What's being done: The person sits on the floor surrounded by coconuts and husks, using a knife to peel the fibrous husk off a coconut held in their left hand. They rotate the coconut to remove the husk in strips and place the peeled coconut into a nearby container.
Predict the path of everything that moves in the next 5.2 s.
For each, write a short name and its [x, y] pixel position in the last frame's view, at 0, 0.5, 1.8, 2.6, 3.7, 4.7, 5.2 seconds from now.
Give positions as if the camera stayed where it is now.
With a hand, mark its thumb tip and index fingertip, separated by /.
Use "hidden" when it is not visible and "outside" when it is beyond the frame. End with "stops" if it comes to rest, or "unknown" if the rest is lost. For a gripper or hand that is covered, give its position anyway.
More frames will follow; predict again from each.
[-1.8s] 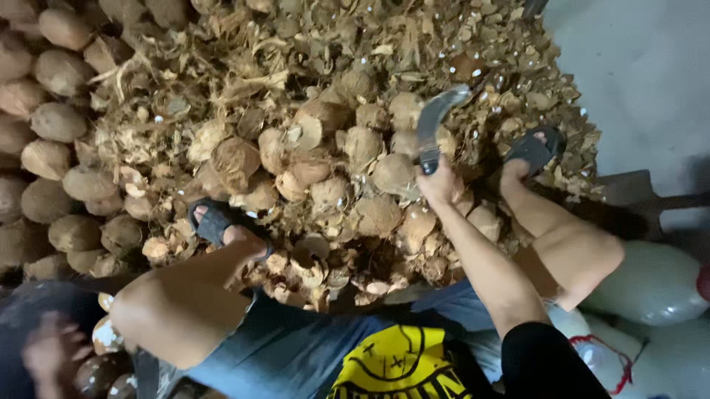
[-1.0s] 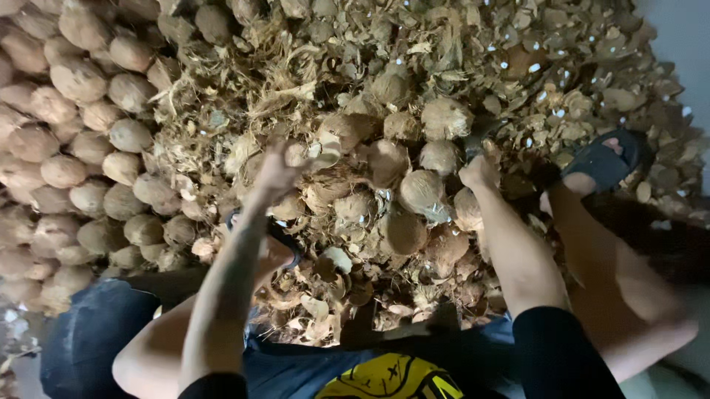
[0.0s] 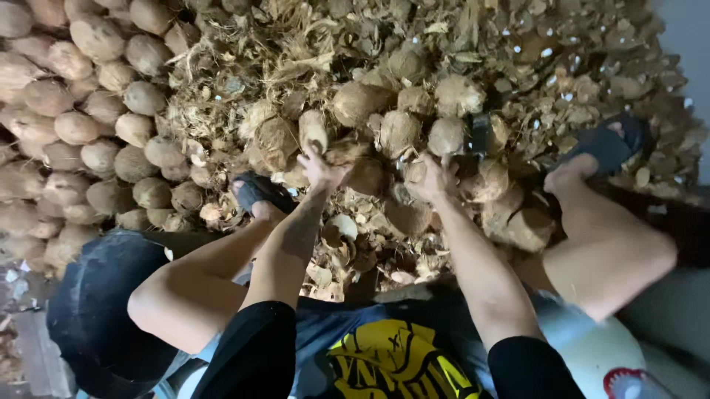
reddish brown coconut: [361, 103] [361, 103] [325, 167] [323, 132] [359, 155] [353, 143] [352, 143]
round brown coconut: hidden hidden [361, 84] [362, 80] [424, 137] [433, 136] [437, 136]
greyish brown coconut: [408, 64] [408, 64] [408, 64] [408, 64] [408, 64] [407, 65] [442, 91]
round beige coconut: [420, 175] [433, 194] [390, 192] stops
left hand: [354, 172]/[304, 137] [332, 203]/[306, 204] [335, 177]/[312, 145] [351, 131]/[305, 123] [368, 152]/[330, 123] [372, 158]/[346, 133] [372, 159]/[345, 133]
right hand: [401, 188]/[414, 163] [416, 175]/[442, 162] [409, 218]/[383, 211] [350, 103]/[372, 76] [425, 142]/[448, 124] [388, 80]/[399, 53] [426, 111]/[435, 87]

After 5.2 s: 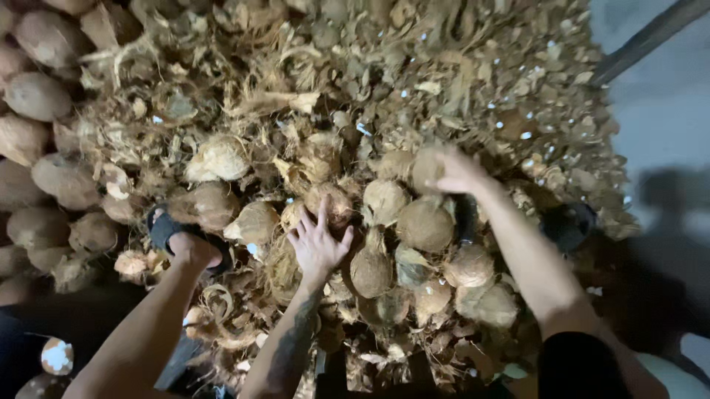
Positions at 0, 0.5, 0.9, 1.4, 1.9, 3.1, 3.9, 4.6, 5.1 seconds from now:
dark brown coconut: hidden hidden hidden [270, 165] [263, 163] [413, 267] [389, 277] stops
pale cream coconut: [220, 158] [220, 158] [220, 158] [220, 158] [220, 158] [220, 158] [220, 158] [328, 166] [330, 156]
pointed tan coconut: [319, 158] [319, 158] [309, 148] [363, 220] [369, 219] stops
brown fibrous coconut: [211, 206] [211, 206] [211, 206] [211, 206] [211, 206] [211, 206] [211, 205] [214, 196] [284, 178]
left hand: [354, 236]/[324, 200] [353, 237]/[323, 203] [351, 237]/[326, 207] [346, 246]/[324, 217] [341, 252]/[329, 216] [337, 252]/[327, 215] [228, 194]/[169, 213] [247, 203]/[186, 180] [313, 185]/[295, 157]
right hand: [417, 190]/[426, 162] [309, 167]/[317, 132] [304, 176]/[314, 130] [368, 256]/[350, 189] [284, 189]/[282, 148] [396, 288]/[437, 279] [239, 179]/[225, 135] [327, 197]/[315, 162] [357, 134]/[354, 124]

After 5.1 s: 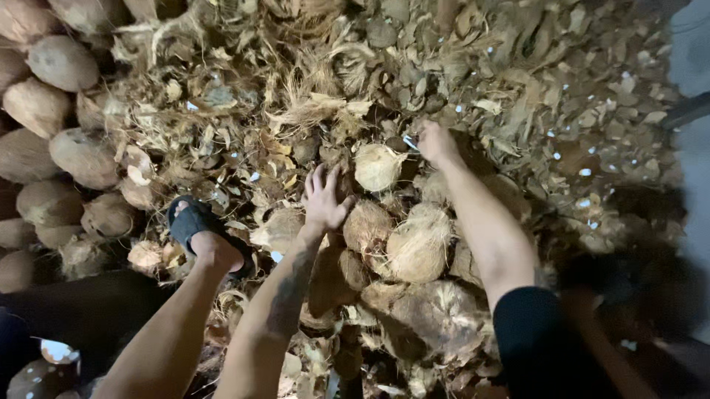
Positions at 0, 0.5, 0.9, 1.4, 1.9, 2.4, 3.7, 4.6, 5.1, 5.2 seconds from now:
curved knife: hidden hidden hidden hidden hidden hidden [575, 319] [440, 338] [381, 346] [370, 348]
dark brown coconut: [437, 317] [437, 317] [437, 317] [437, 317] [437, 317] [437, 317] [418, 324] [340, 340] [330, 341] [334, 348]
small white coconut piece: [409, 142] [422, 141] [395, 172] [117, 258] hidden hidden hidden hidden hidden hidden
left hand: [357, 197]/[341, 165] [348, 202]/[340, 167] [368, 175]/[371, 185] [107, 286]/[114, 278] [109, 387]/outside [224, 237]/[235, 231] [418, 336]/[402, 304] [322, 330]/[337, 306] [300, 342]/[325, 313] [301, 346]/[327, 319]
right hand: [412, 148]/[409, 137] [418, 147]/[416, 136] [399, 195]/[400, 174] [336, 262]/[334, 251] [411, 257]/[408, 253] [544, 267]/[548, 259] [518, 380]/[550, 369] outside outside outside/[375, 379]

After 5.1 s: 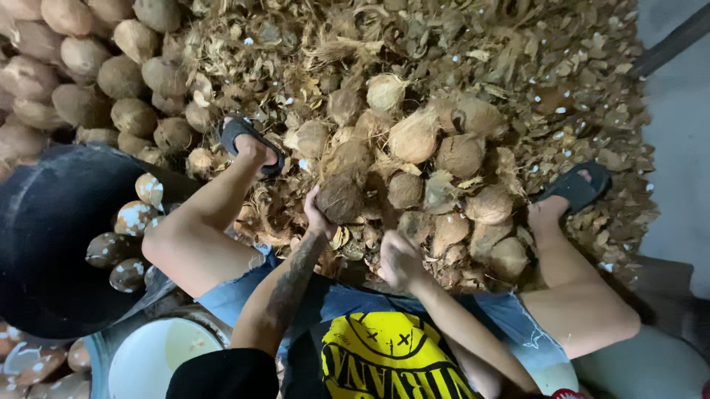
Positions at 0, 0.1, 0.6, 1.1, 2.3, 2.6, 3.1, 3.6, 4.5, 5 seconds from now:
curved knife: [379, 214] [370, 217] [377, 222] [422, 186] [551, 183] [525, 133] [403, 187] [416, 175] [515, 221] [382, 214]
dark brown coconut: [339, 197] [342, 199] [343, 196] [363, 216] [367, 213] [361, 208] [370, 219] [364, 223] [396, 200] [348, 195]
left hand: [318, 183]/[337, 179] [319, 183]/[338, 180] [319, 187]/[337, 182] [345, 192]/[359, 193] [353, 215]/[349, 194] [356, 206]/[341, 188] [356, 195]/[364, 181] [336, 203]/[363, 194] [376, 182]/[377, 183] [335, 175]/[349, 179]
right hand: [372, 260]/[373, 251] [372, 253]/[373, 238] [378, 258]/[384, 265] [384, 211]/[413, 195] [545, 159]/[565, 156] [498, 148]/[536, 133] [390, 221]/[395, 214] [387, 214]/[396, 213] [452, 238]/[454, 246] [391, 248]/[394, 250]

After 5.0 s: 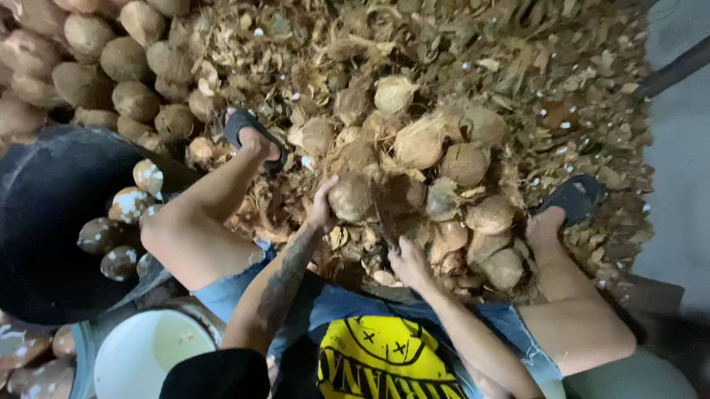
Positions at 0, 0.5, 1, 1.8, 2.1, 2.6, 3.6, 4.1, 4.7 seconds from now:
curved knife: [385, 218] [382, 218] [384, 221] [446, 147] [445, 152] stops
dark brown coconut: [352, 197] [350, 199] [353, 209] [352, 213] [354, 210] [370, 227] [350, 210] [360, 201] [352, 209]
strip of coconut husk: hidden hidden hidden hidden hidden hidden [601, 130] [513, 166] hidden
left hand: [340, 176]/[354, 181] [338, 179]/[350, 179] [355, 192]/[357, 184] [345, 187]/[354, 190] [347, 185]/[362, 188] [389, 211]/[390, 192] [341, 197]/[353, 201] [346, 191]/[361, 181] [340, 179]/[357, 182]
right hand: [392, 253]/[395, 255] [390, 257]/[389, 253] [391, 258]/[392, 250] [426, 177]/[450, 168] [416, 181]/[430, 173] [416, 192]/[400, 234] [697, 190]/[694, 164] [508, 163]/[511, 169] [420, 197]/[439, 181]

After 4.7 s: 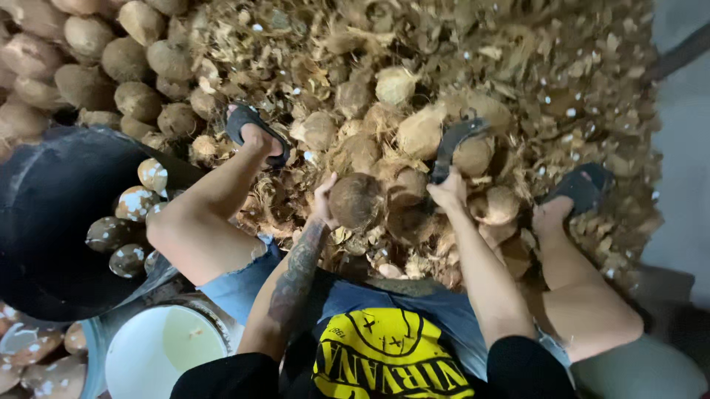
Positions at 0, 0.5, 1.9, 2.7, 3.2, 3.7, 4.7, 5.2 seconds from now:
curved knife: [447, 146] [439, 183] [406, 218] [401, 200] [397, 199] [408, 229] [372, 182] [374, 182]
dark brown coconut: [356, 201] [342, 189] [345, 172] [359, 159] [361, 156] [347, 152] [357, 157] [355, 154]
left hand: [344, 170]/[361, 173] [320, 162]/[342, 167] [342, 149]/[339, 139] [351, 130]/[352, 125] [353, 127]/[352, 121] [333, 134]/[342, 126] [347, 136]/[349, 128] [344, 131]/[348, 122]
right hand: [425, 189]/[444, 173] [415, 209]/[430, 204] [388, 256]/[392, 263] [390, 243]/[393, 250] [391, 234]/[392, 244] [383, 234]/[390, 234] [374, 233]/[378, 238] [374, 228]/[378, 229]

